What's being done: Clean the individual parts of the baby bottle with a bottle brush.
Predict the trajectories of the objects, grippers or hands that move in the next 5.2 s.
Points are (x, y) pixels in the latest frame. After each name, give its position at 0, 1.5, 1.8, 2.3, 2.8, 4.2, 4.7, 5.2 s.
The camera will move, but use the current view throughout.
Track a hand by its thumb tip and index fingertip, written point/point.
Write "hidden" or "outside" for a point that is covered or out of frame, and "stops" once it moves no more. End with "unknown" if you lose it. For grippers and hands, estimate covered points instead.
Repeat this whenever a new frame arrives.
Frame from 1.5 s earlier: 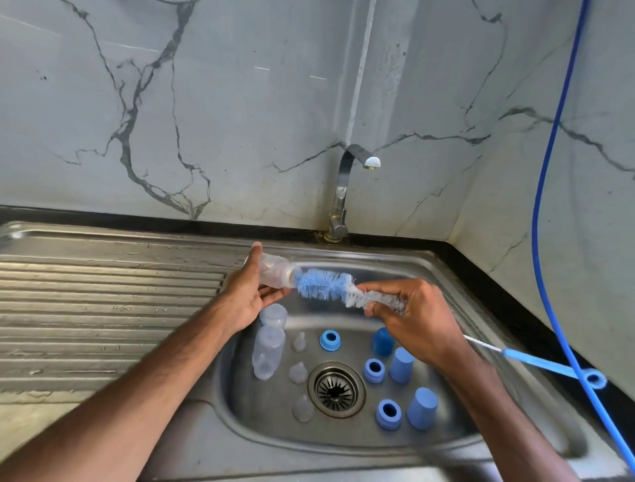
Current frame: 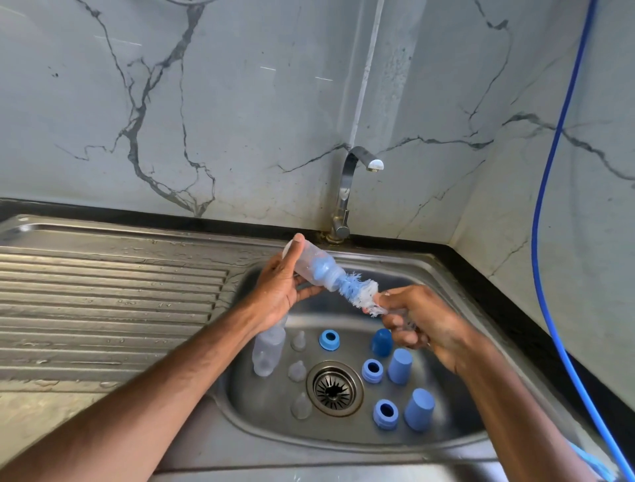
clear baby bottle: (314, 264) (303, 261) (314, 260) (313, 265) (309, 261) (336, 265) (315, 246) (327, 260)
blue and white bottle brush: (382, 304) (368, 291) (369, 301) (365, 302) (369, 301) (387, 302) (389, 290) (387, 280)
left hand: (302, 241)/(310, 252) (287, 230)/(297, 257) (298, 232)/(311, 248) (304, 238)/(308, 249) (299, 236)/(303, 253) (328, 237)/(328, 235) (295, 234)/(303, 230) (308, 245)/(315, 250)
right hand: (376, 299)/(365, 310) (348, 320)/(356, 279) (369, 279)/(361, 288) (352, 301)/(354, 284) (341, 303)/(360, 273) (371, 290)/(367, 300) (383, 293)/(361, 291) (371, 277)/(370, 266)

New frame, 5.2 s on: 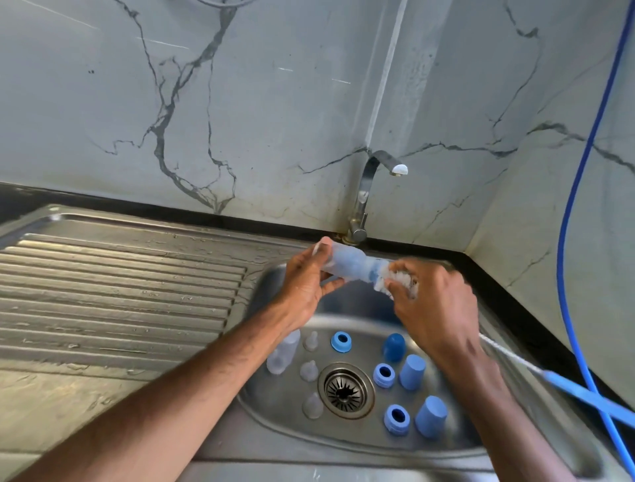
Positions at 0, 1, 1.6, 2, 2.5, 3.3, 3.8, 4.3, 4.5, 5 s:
clear baby bottle: (346, 262) (330, 270) (329, 263) (328, 265) (340, 274) (343, 271) (357, 278) (334, 260) (332, 267) (328, 254)
blue and white bottle brush: (407, 284) (417, 287) (413, 291) (416, 290) (406, 293) (413, 282) (417, 295) (419, 301) (419, 298) (410, 293)
left hand: (328, 246)/(333, 252) (320, 252)/(319, 262) (316, 246)/(317, 256) (314, 248)/(317, 258) (324, 256)/(326, 266) (328, 251)/(331, 269) (348, 261)/(346, 272) (322, 245)/(330, 252) (322, 247)/(325, 259) (313, 238)/(316, 244)
right hand: (391, 281)/(391, 270) (401, 285)/(383, 273) (398, 287)/(394, 279) (406, 282)/(399, 276) (383, 287)/(375, 278) (404, 278)/(390, 269) (401, 288)/(395, 278) (409, 297)/(404, 289) (409, 289)/(402, 281) (403, 284)/(399, 278)

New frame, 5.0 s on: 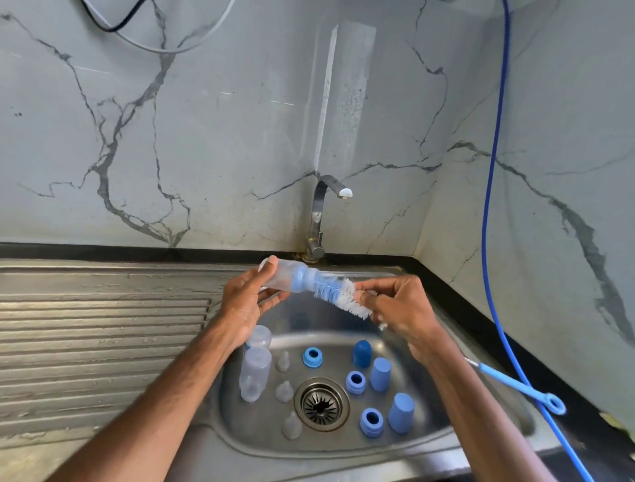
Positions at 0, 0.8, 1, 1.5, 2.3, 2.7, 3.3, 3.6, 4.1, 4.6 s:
clear baby bottle: (290, 276) (269, 291) (269, 293) (283, 301) (288, 302) (292, 302) (287, 303) (288, 296) (293, 299) (288, 296)
blue and white bottle brush: (367, 303) (355, 296) (339, 318) (346, 300) (360, 304) (368, 306) (363, 301) (356, 314) (364, 296) (356, 314)
left hand: (274, 263)/(277, 268) (258, 263)/(277, 277) (256, 277)/(284, 286) (274, 284)/(297, 293) (290, 274)/(306, 295) (287, 276)/(307, 293) (284, 276)/(304, 287) (283, 278)/(302, 288) (289, 276)/(310, 288) (277, 280)/(299, 290)
right hand: (360, 295)/(356, 291) (336, 298)/(334, 278) (320, 320)/(312, 300) (333, 295)/(323, 280) (340, 303)/(334, 287) (352, 303)/(346, 289) (345, 303)/(339, 287) (339, 319)/(329, 303) (348, 296)/(344, 282) (338, 317)/(332, 303)

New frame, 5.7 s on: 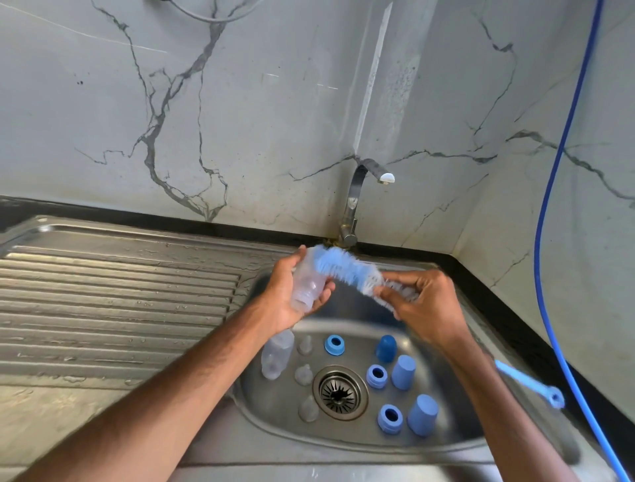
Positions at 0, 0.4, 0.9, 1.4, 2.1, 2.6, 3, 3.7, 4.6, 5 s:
clear baby bottle: (310, 279) (313, 283) (315, 286) (330, 285) (320, 290) (328, 292) (325, 293) (318, 283) (341, 304) (333, 292)
blue and white bottle brush: (395, 290) (396, 287) (386, 295) (395, 281) (389, 292) (394, 288) (392, 291) (385, 292) (397, 296) (390, 303)
left hand: (309, 250)/(328, 272) (312, 258)/(330, 273) (316, 250)/(337, 274) (331, 259)/(353, 279) (325, 255)/(345, 277) (331, 252)/(353, 281) (328, 266)/(344, 278) (319, 267)/(332, 279) (356, 301)/(347, 286) (358, 307)/(344, 280)
right hand: (377, 290)/(373, 273) (379, 285)/(377, 266) (369, 292)/(363, 275) (379, 276)/(377, 261) (372, 290)/(367, 276) (378, 286)/(375, 270) (374, 287)/(370, 272) (366, 290)/(360, 277) (378, 290)/(375, 277) (369, 299)/(366, 283)

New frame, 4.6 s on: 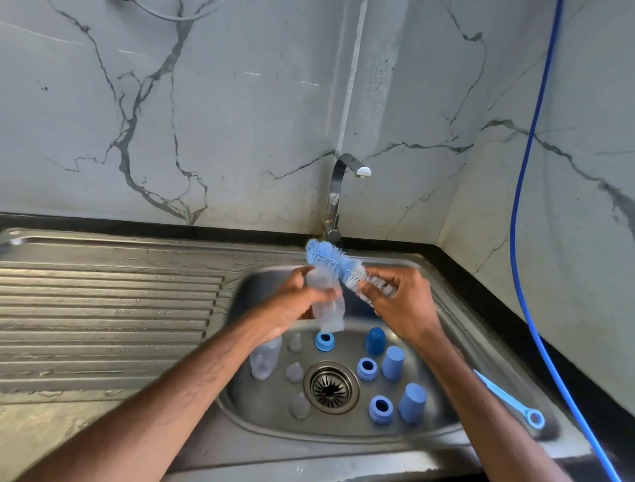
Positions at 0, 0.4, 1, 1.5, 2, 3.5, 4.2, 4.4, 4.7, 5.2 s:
clear baby bottle: (325, 299) (317, 288) (317, 282) (309, 277) (308, 275) (312, 288) (313, 287) (304, 291) (299, 345) (267, 391)
blue and white bottle brush: (379, 288) (371, 296) (373, 295) (375, 289) (377, 294) (371, 295) (381, 287) (368, 292) (363, 295) (354, 303)
left hand: (339, 295)/(331, 281) (342, 302)/(327, 276) (340, 297)/(322, 269) (331, 288)/(315, 260) (329, 286)/(315, 256) (333, 284)/(319, 266) (333, 290)/(325, 274) (322, 303)/(315, 285) (305, 368)/(308, 332) (281, 405)/(265, 355)
right hand: (360, 284)/(357, 271) (351, 293)/(346, 277) (353, 288)/(351, 279) (355, 285)/(352, 271) (360, 291)/(355, 280) (353, 288)/(346, 281) (369, 283)/(364, 276) (358, 292)/(354, 283) (354, 296)/(354, 282) (343, 307)/(340, 295)

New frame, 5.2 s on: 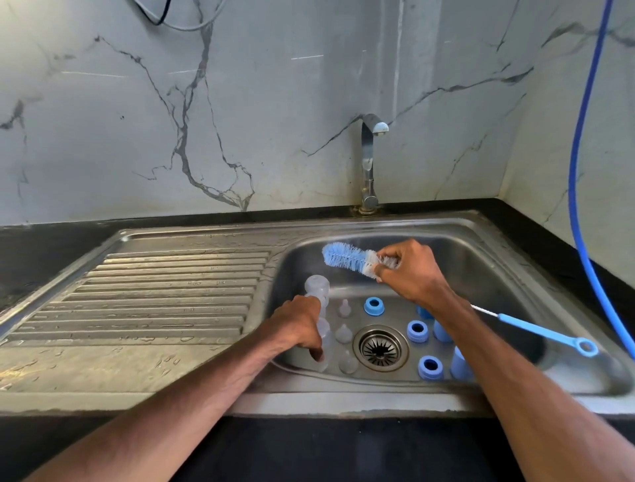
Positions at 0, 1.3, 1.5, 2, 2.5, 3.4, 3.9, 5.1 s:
blue and white bottle brush: (389, 264) (400, 266) (401, 274) (407, 271) (419, 252) (415, 262) (401, 264) (397, 254)
clear bottle nipple: (348, 362) (348, 362) (348, 362) (368, 333) (342, 249) (345, 240) stops
left hand: (325, 358)/(310, 317) (355, 328)/(345, 308) (359, 361)/(357, 340) (359, 326)/(369, 329) (334, 247)/(342, 251) (339, 234)/(352, 236) (341, 234)/(347, 242) (345, 223)/(350, 231)
right hand: (377, 268)/(374, 257) (388, 272)/(386, 261) (389, 281)/(388, 269) (388, 272)/(389, 267) (396, 252)/(398, 233) (399, 257)/(401, 252) (365, 275)/(381, 247) (359, 254)/(380, 262)

